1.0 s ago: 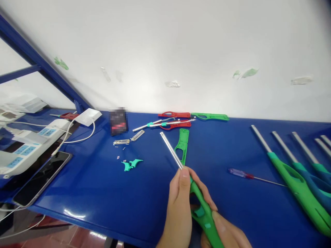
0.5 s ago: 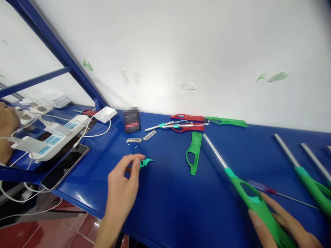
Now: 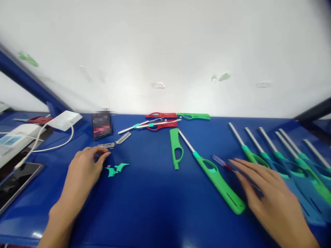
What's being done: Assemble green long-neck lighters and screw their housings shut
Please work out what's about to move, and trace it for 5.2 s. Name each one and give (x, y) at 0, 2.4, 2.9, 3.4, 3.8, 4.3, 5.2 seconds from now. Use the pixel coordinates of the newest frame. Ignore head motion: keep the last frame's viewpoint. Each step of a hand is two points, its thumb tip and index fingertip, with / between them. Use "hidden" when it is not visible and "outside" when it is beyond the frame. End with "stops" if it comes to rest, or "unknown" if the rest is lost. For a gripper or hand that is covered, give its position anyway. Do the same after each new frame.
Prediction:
screwdriver with translucent purple and red handle: (228, 167) hidden hidden (259, 221) (260, 222) (263, 232) (243, 216)
left hand: (110, 151)/(110, 152) (197, 209)/(207, 203) (201, 214)/(210, 197) (203, 213)/(213, 192) (205, 213)/(215, 193) (203, 213)/(210, 190) (202, 209)/(205, 192)

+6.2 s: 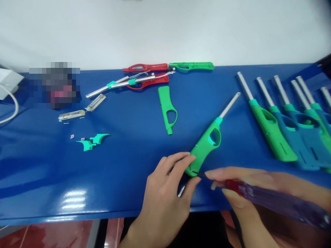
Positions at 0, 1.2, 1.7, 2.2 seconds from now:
screwdriver with translucent purple and red handle: (244, 189) (229, 185) (227, 187) hidden
left hand: (193, 172)/(196, 159) (191, 174)/(196, 167) stops
right hand: (218, 186)/(221, 182) (237, 188)/(229, 178) (249, 204)/(226, 180) unknown

